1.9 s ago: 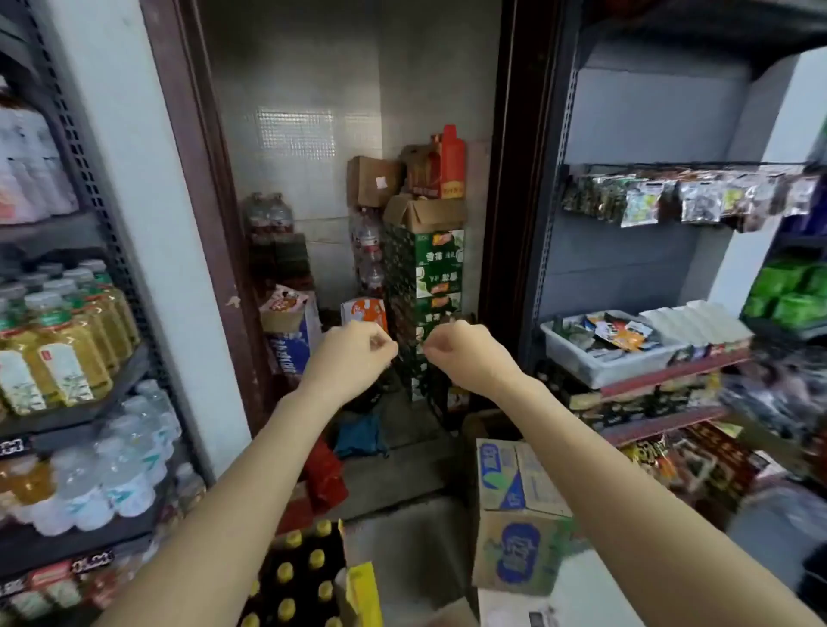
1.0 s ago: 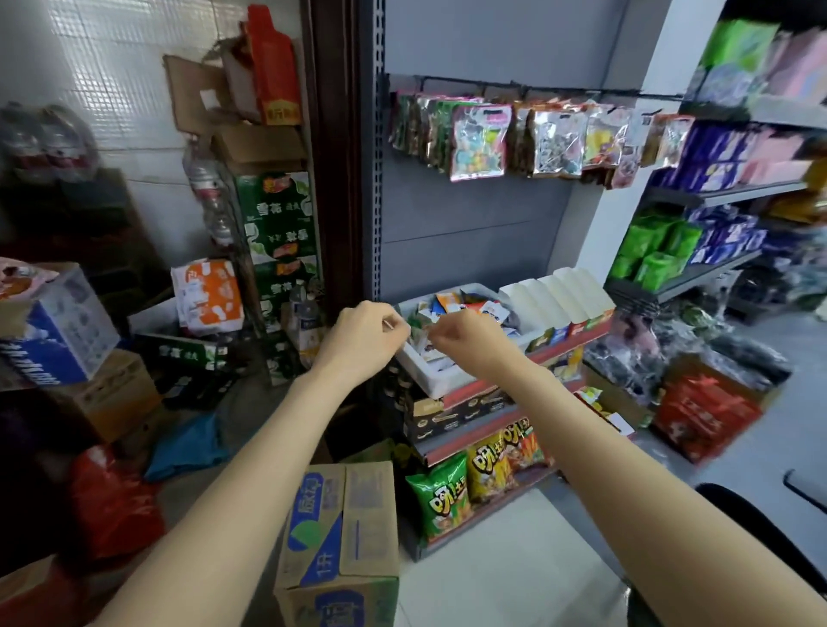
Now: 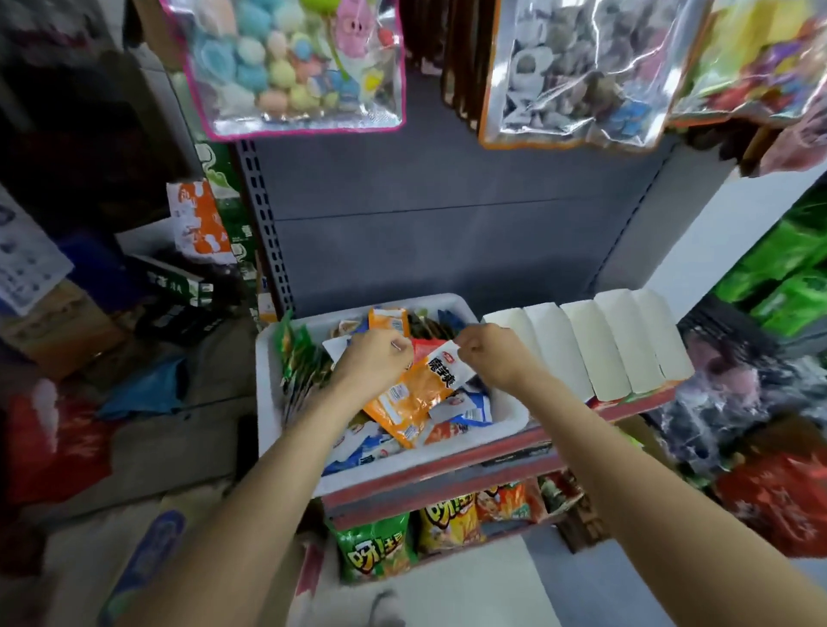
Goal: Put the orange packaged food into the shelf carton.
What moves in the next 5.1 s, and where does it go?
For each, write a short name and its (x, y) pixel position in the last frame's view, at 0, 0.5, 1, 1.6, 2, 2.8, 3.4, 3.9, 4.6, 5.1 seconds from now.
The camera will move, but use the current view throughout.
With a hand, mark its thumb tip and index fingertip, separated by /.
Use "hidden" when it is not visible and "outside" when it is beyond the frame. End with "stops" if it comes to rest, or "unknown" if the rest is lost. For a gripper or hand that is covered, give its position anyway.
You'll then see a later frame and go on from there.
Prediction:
orange snack packet: (420, 387) (440, 374) (467, 357) (656, 314) (723, 273) (657, 300) (644, 305) stops
orange snack packet: (392, 421) (392, 421) (392, 421) (392, 421) (392, 421) (392, 421) (392, 421) (392, 421) (396, 399) (410, 402)
left hand: (406, 345)/(411, 360) (441, 393)/(425, 351) (456, 357)/(448, 351) (644, 308)/(632, 302) (661, 302)/(651, 286) (648, 319)/(626, 281) (650, 315)/(629, 277) (626, 309)/(616, 296) (398, 396)/(364, 400) (408, 384)/(407, 385)
right hand: (460, 347)/(456, 342) (460, 384)/(434, 347) (481, 339)/(472, 348) (670, 301)/(671, 295) (737, 259)/(740, 240) (670, 275)/(662, 277) (654, 283)/(640, 281) (638, 294)/(621, 282) (448, 394)/(424, 356) (411, 374)/(399, 357)

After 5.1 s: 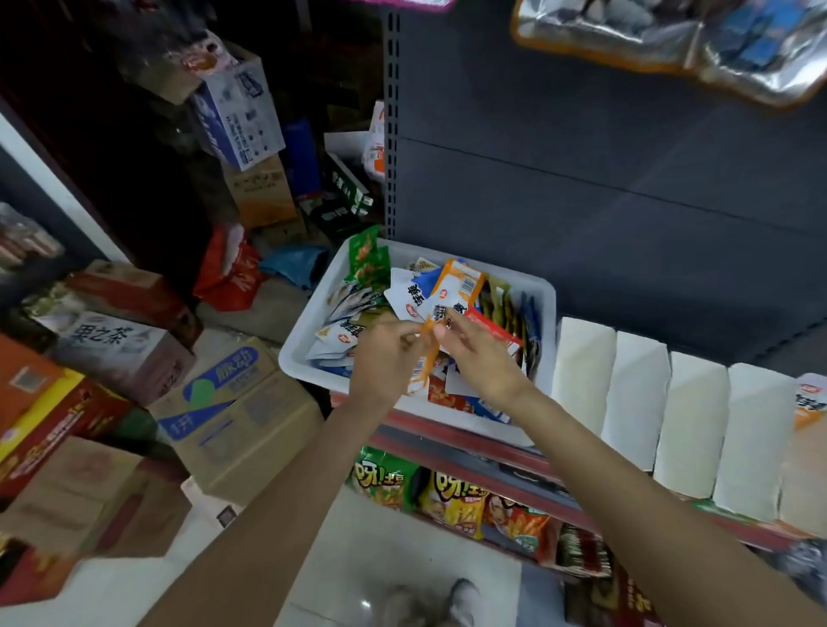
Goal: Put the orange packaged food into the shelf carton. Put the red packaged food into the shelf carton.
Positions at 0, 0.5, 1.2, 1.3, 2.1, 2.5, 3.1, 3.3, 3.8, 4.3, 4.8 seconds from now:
orange snack packet: (424, 354) (593, 333) outside outside (812, 439) (798, 422) (814, 407) stops
red snack packet: (490, 330) (490, 330) (490, 330) (490, 330) (490, 330) (490, 330) (490, 330) (490, 330) (465, 333) (455, 319) (514, 355)
left hand: (427, 335)/(427, 336) (580, 355)/(585, 310) (795, 420)/(794, 367) (780, 411)/(793, 365) (731, 407)/(773, 367) (727, 398)/(771, 365) (718, 426)/(727, 410) (591, 413)/(602, 400) (458, 365)/(442, 324) (455, 359)/(430, 324) (510, 377)/(502, 349)
right hand: (431, 325)/(439, 309) (615, 324)/(610, 304) outside outside outside outside (757, 427)/(749, 403) (639, 430)/(628, 407) (483, 360)/(483, 333) (489, 342)/(483, 331) (527, 383)/(531, 365)

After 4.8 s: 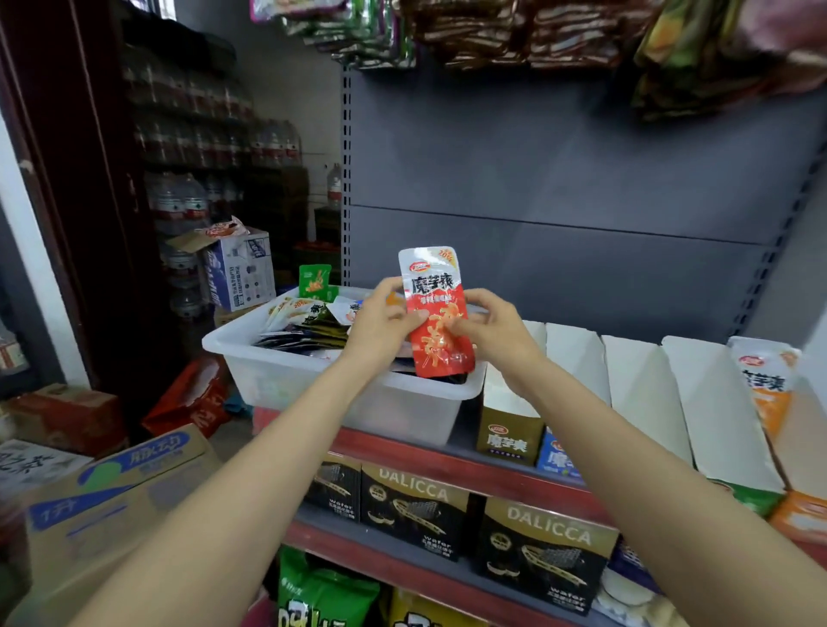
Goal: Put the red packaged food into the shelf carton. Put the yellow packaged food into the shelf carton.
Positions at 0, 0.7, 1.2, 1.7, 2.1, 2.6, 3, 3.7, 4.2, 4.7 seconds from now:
red snack packet: (435, 312) (622, 310) (659, 306) (627, 357) (624, 357) (628, 353) stops
orange snack packet: (399, 305) (399, 305) (399, 305) (399, 305) (399, 305) (399, 305) (399, 305) (399, 305) (420, 272) (714, 292)
left hand: (427, 311)/(417, 286) (619, 300)/(609, 282) (616, 338)/(602, 311) (613, 354)/(601, 321) (620, 356)/(598, 324) (619, 338)/(596, 314) (520, 279)/(520, 275) (365, 341)/(388, 305) (410, 228)/(417, 240) (704, 248)/(717, 244)
right hand: (445, 318)/(447, 302) (639, 284)/(658, 259) (672, 286)/(680, 269) (647, 335)/(643, 340) (638, 332)/(638, 337) (636, 334)/(632, 332) (567, 288)/(553, 282) (401, 341)/(406, 324) (427, 270)/(422, 274) (726, 301)/(730, 302)

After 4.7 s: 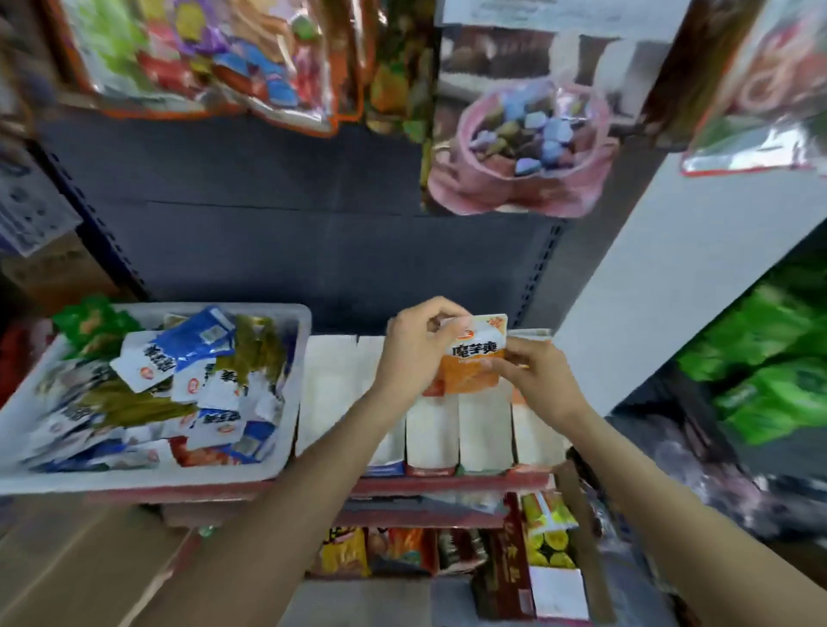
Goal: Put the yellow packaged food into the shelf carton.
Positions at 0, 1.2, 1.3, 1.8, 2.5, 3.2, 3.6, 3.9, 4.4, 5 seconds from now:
orange snack packet: (472, 353) (527, 370) (527, 369) (522, 363) stops
yellow snack packet: hidden (246, 367) (246, 367) (246, 367) (246, 367) (211, 389) (189, 342) (230, 330) (300, 337) (291, 344)
left hand: (462, 321)/(469, 323) (517, 330)/(517, 318) (516, 326)/(517, 324) (499, 335)/(497, 321) (210, 399)/(219, 359) (195, 386)/(201, 386) (181, 332)/(185, 334) (244, 308)/(242, 303) (305, 319)/(308, 311) (309, 326)/(308, 327)
right hand: (480, 360)/(481, 365) (547, 341)/(547, 339) (547, 340)/(548, 339) (539, 340)/(523, 324) (231, 385)/(243, 348) (244, 389)/(245, 361) (223, 380)/(211, 355) (279, 319)/(263, 319) (344, 330)/(345, 341) (347, 325)/(347, 329)

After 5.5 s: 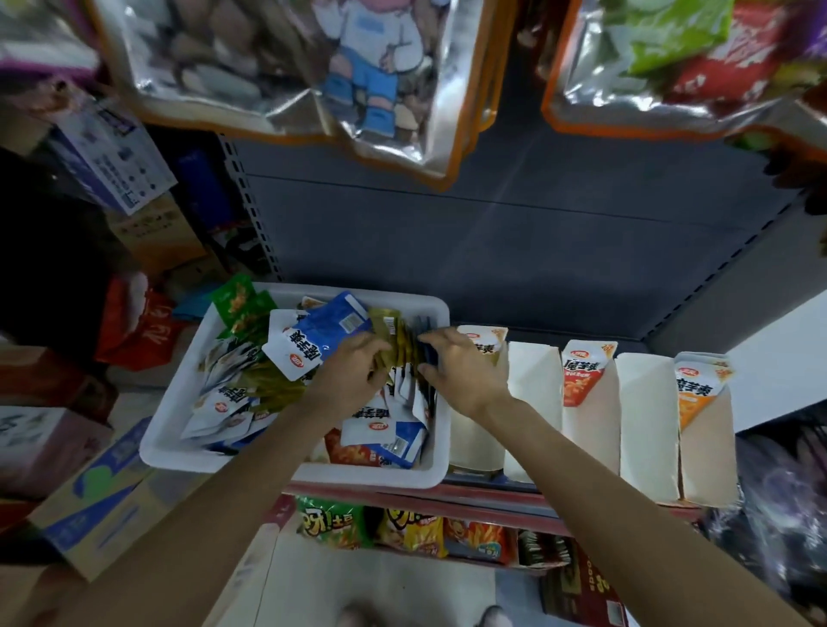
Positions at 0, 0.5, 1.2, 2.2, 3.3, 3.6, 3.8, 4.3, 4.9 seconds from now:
yellow snack packet: (402, 356) (404, 374) (457, 334) (495, 359) (462, 369) stops
yellow snack packet: hidden hidden hidden hidden (402, 358) (402, 358) (402, 358) (402, 361) (426, 357)
left hand: (384, 366)/(391, 343) (415, 400)/(421, 396) (448, 305)/(449, 304) (458, 328)/(460, 326) (403, 376)/(413, 367) (394, 393)/(410, 373) (397, 387)/(408, 372) (406, 382)/(409, 384) (401, 308)/(407, 308)
right hand: (423, 357)/(419, 330) (436, 373)/(419, 353) (491, 316)/(486, 333) (503, 336)/(502, 336) (430, 382)/(421, 349) (430, 384)/(419, 351) (431, 385)/(418, 352) (430, 386)/(416, 352) (441, 344)/(441, 316)

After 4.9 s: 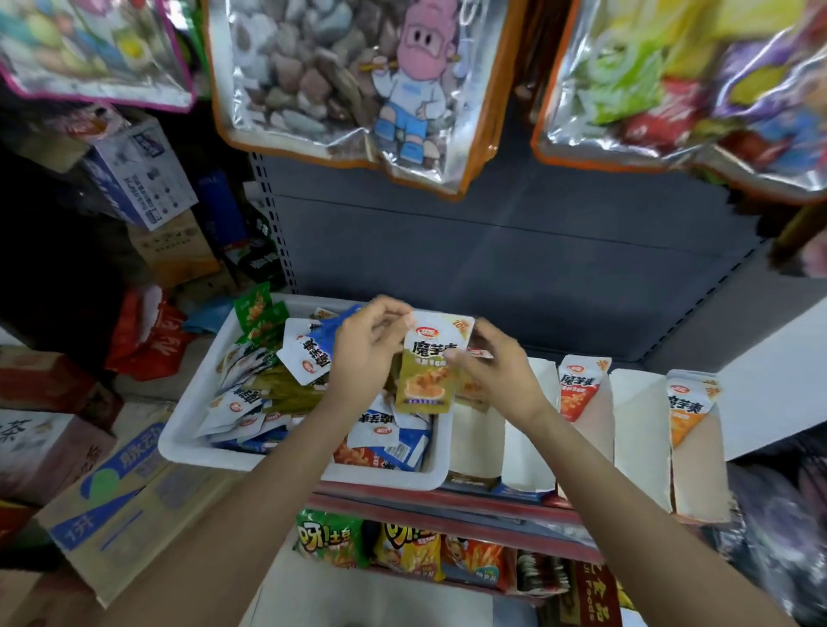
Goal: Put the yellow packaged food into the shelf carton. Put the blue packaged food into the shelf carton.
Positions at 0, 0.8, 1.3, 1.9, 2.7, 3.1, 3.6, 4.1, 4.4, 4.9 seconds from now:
yellow snack packet: (430, 362) (484, 377) (486, 386) stops
blue snack packet: hidden hidden hidden (420, 375) (455, 366) (566, 366) (540, 382) (533, 385) (532, 387) (526, 394)
left hand: (410, 316)/(415, 315) (467, 340)/(467, 339) (434, 359)/(432, 352) (417, 392)/(425, 383) (453, 324)/(461, 321) (557, 323)/(567, 324) (521, 342)/(523, 337) (516, 345)/(512, 343) (507, 346)/(513, 348) (457, 368)/(460, 358)
right hand: (444, 351)/(445, 326) (509, 355)/(508, 353) (502, 359)/(497, 349) (460, 399)/(441, 367) (479, 367)/(477, 370) (591, 342)/(591, 356) (561, 354)/(556, 356) (559, 368)/(553, 357) (559, 371)/(555, 360) (521, 386)/(504, 374)

